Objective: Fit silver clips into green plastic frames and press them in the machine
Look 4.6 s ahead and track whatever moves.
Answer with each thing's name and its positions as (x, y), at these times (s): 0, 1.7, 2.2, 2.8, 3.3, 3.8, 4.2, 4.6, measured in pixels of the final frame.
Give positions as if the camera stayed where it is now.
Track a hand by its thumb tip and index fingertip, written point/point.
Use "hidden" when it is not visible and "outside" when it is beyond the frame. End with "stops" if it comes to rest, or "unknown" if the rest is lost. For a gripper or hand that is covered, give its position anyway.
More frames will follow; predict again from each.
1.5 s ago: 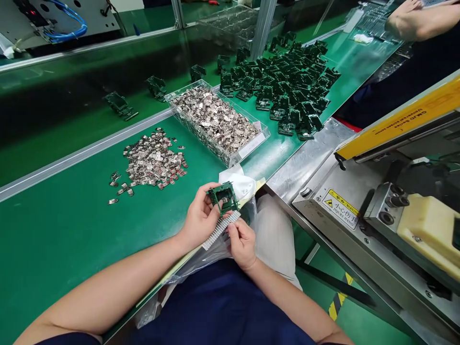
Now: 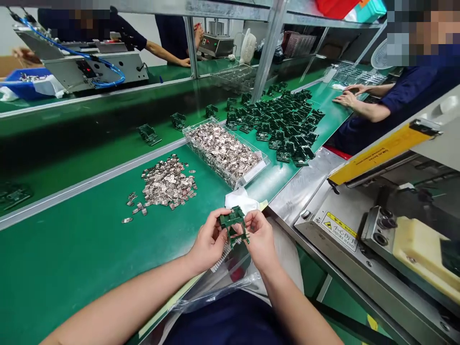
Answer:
green plastic frame: (234, 225) outside stops
green plastic frame: (451, 257) (314, 248) (300, 233) (126, 142) (135, 140) stops
green plastic frame: hidden hidden (17, 181) (17, 181) (17, 181) (100, 190) (179, 199) (223, 219)
left hand: (229, 227)/(229, 212) (320, 265)/(327, 239) (280, 221)/(279, 185) (132, 143)/(110, 136) (41, 196)/outside unknown

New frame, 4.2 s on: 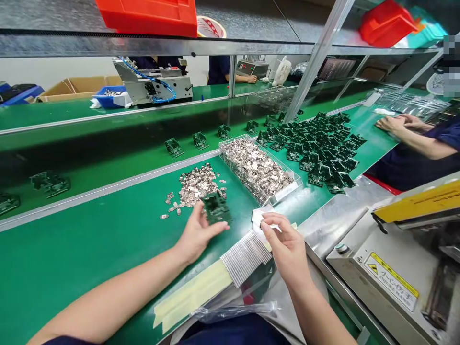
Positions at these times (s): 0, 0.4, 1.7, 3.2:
green plastic frame: (216, 208) (254, 235) (253, 245) (260, 233)
left hand: (228, 223)/(214, 207) (257, 248)/(249, 225) (252, 246)/(248, 234) (261, 237)/(252, 224)
right hand: (263, 224)/(262, 225) (268, 244)/(265, 246) (257, 244)/(260, 251) (262, 275)/(262, 285)

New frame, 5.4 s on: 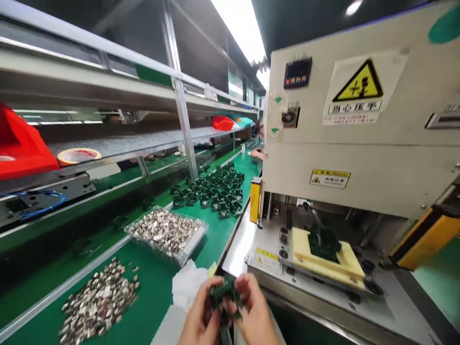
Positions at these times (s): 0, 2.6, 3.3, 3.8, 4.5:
green plastic frame: (325, 243) (13, 285) (35, 273) stops
green plastic frame: outside outside outside outside (152, 309)
right hand: (224, 301)/(234, 288) (178, 291)/(175, 286) (131, 270)/(134, 274) (139, 311)/(143, 309) (177, 307)/(185, 297)

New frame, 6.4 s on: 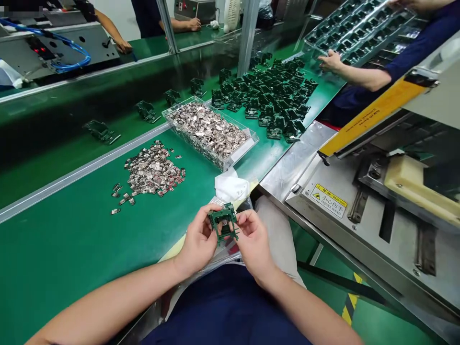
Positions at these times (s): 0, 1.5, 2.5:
green plastic frame: (224, 223) (218, 201) (225, 208)
left hand: (226, 225)/(220, 211) (220, 204)/(216, 193) (223, 213)/(222, 200)
right hand: (229, 222)/(241, 223) (234, 221)/(229, 225) (228, 205)/(235, 211)

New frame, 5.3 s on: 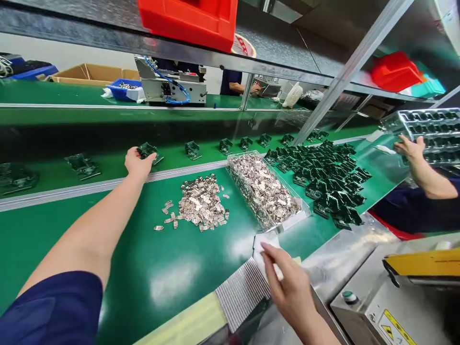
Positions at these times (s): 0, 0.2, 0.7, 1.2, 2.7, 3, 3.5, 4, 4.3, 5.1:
green plastic frame: hidden (152, 149) (167, 148) stops
green plastic frame: (82, 166) (82, 166) (82, 166) (71, 176) (233, 288) (234, 293) (235, 296) (237, 297) stops
right hand: (268, 260)/(260, 247) (232, 203)/(225, 198) (241, 232)/(233, 236) (172, 326)/(170, 320) (240, 289)/(238, 290) (239, 292)/(238, 295) (237, 300)/(243, 302) (242, 295)/(246, 296) (242, 298)/(248, 304) (247, 315)/(234, 306)

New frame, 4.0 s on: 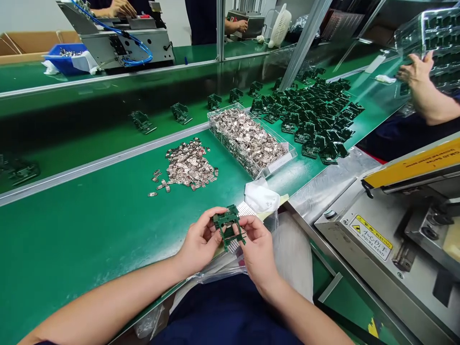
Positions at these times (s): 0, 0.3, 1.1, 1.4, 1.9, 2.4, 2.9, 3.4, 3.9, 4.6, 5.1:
green plastic frame: (229, 226) (228, 227) (228, 227) (228, 229) (236, 237) (250, 202) (251, 200) (251, 208) (246, 205) stops
left hand: (226, 230)/(226, 213) (227, 229)/(226, 212) (228, 229)/(226, 213) (228, 231)/(224, 216) (235, 238)/(230, 220) (255, 207)/(243, 194) (256, 206)/(242, 194) (254, 214)/(244, 201) (249, 210)/(240, 199) stops
right hand: (234, 224)/(238, 226) (233, 226)/(240, 230) (239, 237)/(228, 233) (238, 238)/(227, 238) (251, 248)/(244, 242) (256, 226)/(252, 236) (258, 227)/(253, 238) (258, 225)/(254, 236) (261, 226)/(254, 237) (269, 223)/(261, 235) (255, 231)/(245, 243)

